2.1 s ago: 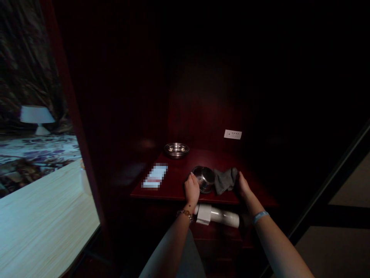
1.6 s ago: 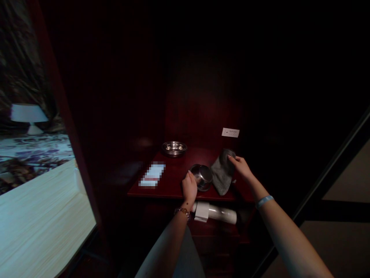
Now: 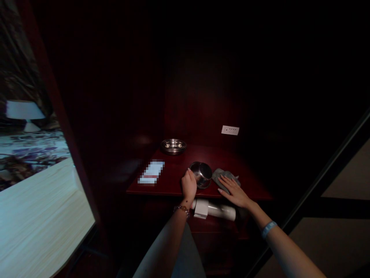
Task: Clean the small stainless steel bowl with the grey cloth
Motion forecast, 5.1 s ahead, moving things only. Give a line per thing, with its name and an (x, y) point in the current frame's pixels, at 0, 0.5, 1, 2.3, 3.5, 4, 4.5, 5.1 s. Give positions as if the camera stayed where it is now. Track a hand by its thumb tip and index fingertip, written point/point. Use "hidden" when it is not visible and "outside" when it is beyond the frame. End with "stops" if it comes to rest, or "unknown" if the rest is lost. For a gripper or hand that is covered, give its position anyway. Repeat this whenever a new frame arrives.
small stainless steel bowl: (201, 175) (200, 174) hidden (199, 174) (204, 164) (202, 167) (198, 168) (196, 170)
grey cloth: (224, 178) (227, 177) (207, 168) (211, 180) (211, 184) (204, 185) (203, 186) (212, 164)
right hand: (221, 192)/(218, 179) (230, 178)/(225, 173) (197, 181)/(193, 169) (207, 175)/(206, 166) (211, 168)/(213, 163) (212, 170)/(210, 166) (207, 171)/(207, 166) (210, 177)/(204, 166)

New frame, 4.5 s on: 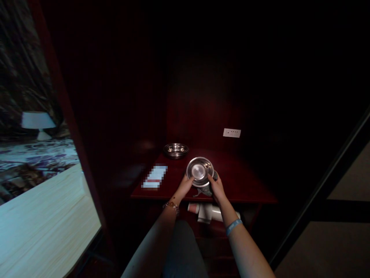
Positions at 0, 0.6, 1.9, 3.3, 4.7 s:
grey cloth: (206, 190) (214, 168) (206, 177) (211, 176) (211, 176)
left hand: (195, 175)/(194, 168) (193, 178)/(192, 166) (196, 178)/(193, 165) (200, 179)/(196, 175) (193, 175)/(191, 168)
right hand: (209, 174)/(209, 169) (212, 180)/(206, 169) (200, 190)/(194, 183) (200, 188)/(199, 177) (198, 190)/(198, 179)

